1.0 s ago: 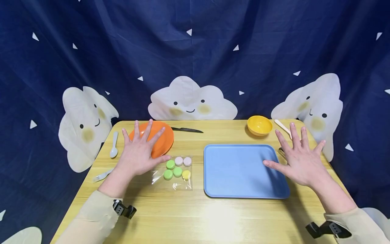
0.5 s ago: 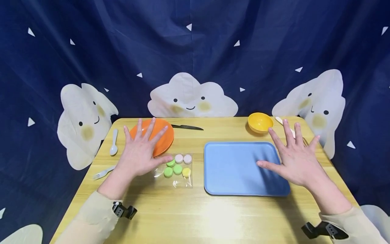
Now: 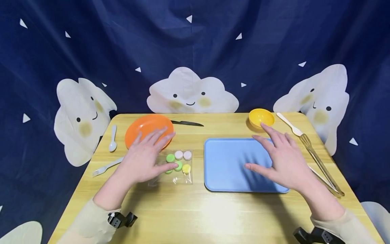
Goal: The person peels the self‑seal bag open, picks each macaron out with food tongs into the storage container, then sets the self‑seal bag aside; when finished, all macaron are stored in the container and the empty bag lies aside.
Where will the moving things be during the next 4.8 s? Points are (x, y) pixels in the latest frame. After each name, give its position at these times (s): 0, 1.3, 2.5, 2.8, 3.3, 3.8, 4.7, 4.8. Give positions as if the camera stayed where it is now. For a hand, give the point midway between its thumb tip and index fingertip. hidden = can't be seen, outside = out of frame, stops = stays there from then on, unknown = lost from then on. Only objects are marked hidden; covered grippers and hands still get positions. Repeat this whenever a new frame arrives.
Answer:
left hand: (175, 149) (171, 169) stops
right hand: (249, 151) (191, 175) (184, 182) (185, 179) (187, 176) (185, 180) (190, 173) (188, 174)

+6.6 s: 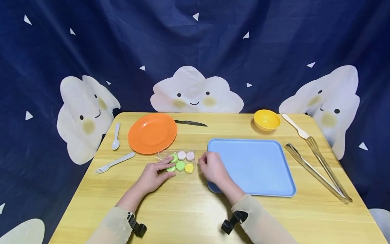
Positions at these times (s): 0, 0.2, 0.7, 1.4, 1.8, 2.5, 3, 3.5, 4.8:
left hand: (174, 170) (174, 170) (174, 170) (174, 170) (174, 170) (171, 166) (172, 168) (170, 163) (168, 161)
right hand: (199, 162) (202, 159) (196, 161) (196, 155) (200, 155) (196, 167) (195, 169) (196, 166) (298, 153)

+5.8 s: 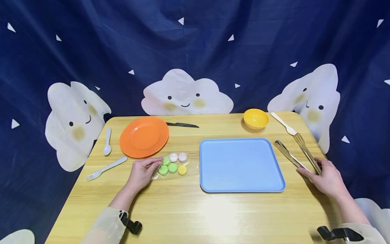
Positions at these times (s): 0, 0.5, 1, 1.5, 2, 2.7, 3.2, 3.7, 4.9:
metal food tongs: (303, 159) (302, 154) (267, 150) (240, 153) (223, 155) (206, 158) (199, 158) (199, 156) (214, 155)
pale pink macaron: (183, 157) (183, 157) (183, 157) (183, 157) (183, 157) (183, 157) (183, 157) (182, 156) (198, 155)
right hand: (305, 166) (306, 162) (275, 159) (248, 160) (232, 161) (215, 163) (208, 162) (207, 159) (227, 159)

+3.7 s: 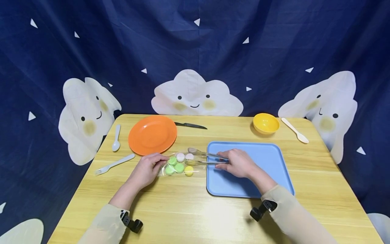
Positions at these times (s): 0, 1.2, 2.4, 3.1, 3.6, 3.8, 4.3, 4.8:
metal food tongs: (211, 159) (229, 158) (255, 159) (235, 158) (218, 163) (214, 162) (208, 167) (209, 169)
pale pink macaron: (190, 157) (207, 157) (234, 154) stops
right hand: (215, 161) (236, 162) (262, 164) (242, 164) (223, 168) (218, 167) (214, 170) (216, 171)

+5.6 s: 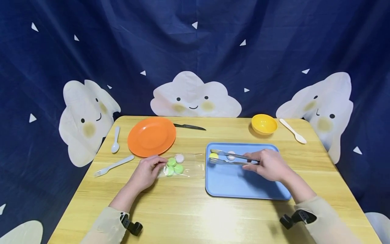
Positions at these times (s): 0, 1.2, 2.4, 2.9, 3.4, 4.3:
metal food tongs: (236, 159) (262, 160) (210, 164) (201, 165) (200, 167) (229, 161)
yellow macaron: (214, 157) (243, 155) stops
green macaron: (179, 169) (179, 169) (179, 169) (179, 169) (179, 169) (207, 160)
right hand: (242, 163) (269, 165) (215, 168) (206, 168) (205, 170) (236, 166)

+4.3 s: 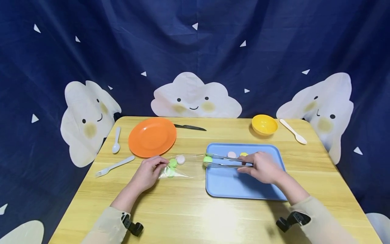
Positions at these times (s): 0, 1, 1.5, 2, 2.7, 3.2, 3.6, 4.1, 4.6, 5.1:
metal food tongs: (230, 161) (278, 159) (280, 162) (260, 159) (221, 166) (205, 162) (201, 161) (200, 161) (201, 162) (219, 162)
green macaron: (208, 160) (255, 154) (257, 157) stops
pale pink macaron: (180, 159) (180, 159) (180, 159) (180, 159) (180, 159) (180, 159) (180, 159) (180, 159) (180, 162) (198, 161)
right hand: (237, 166) (287, 165) (289, 168) (268, 166) (227, 169) (212, 166) (208, 164) (205, 165) (206, 164) (227, 167)

